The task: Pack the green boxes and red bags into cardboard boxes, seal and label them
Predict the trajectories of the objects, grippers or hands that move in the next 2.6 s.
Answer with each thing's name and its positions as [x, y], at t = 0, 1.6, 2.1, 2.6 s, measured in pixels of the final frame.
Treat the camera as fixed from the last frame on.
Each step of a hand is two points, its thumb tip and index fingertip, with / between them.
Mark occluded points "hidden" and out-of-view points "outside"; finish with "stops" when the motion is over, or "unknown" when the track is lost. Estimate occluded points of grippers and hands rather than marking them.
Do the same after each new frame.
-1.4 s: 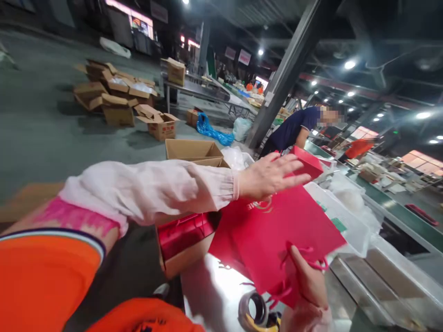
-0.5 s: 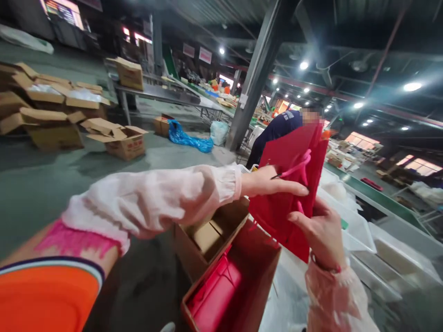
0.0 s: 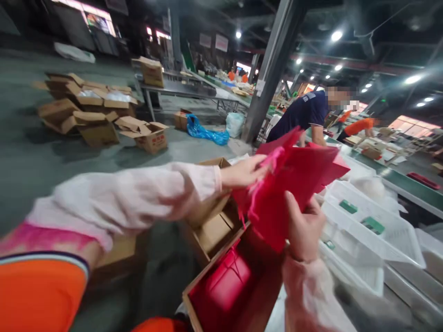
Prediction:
red paper gift bag: [267, 171] hidden hidden [209, 230]
red paper gift bag: [298, 189] hidden hidden [357, 226]

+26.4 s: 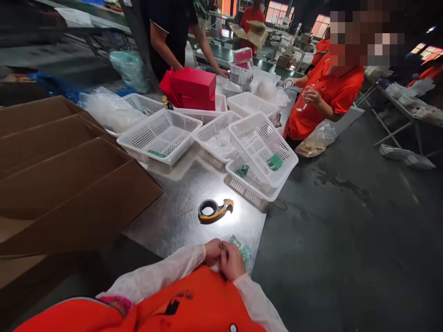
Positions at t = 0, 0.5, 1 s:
small bubble wrap pouch: [235, 251] [234, 244] [235, 199]
small green box: [242, 250] [239, 231] [235, 207]
right hand: [226, 248]/[223, 239] [233, 236]/[233, 238] [241, 197]/[241, 189]

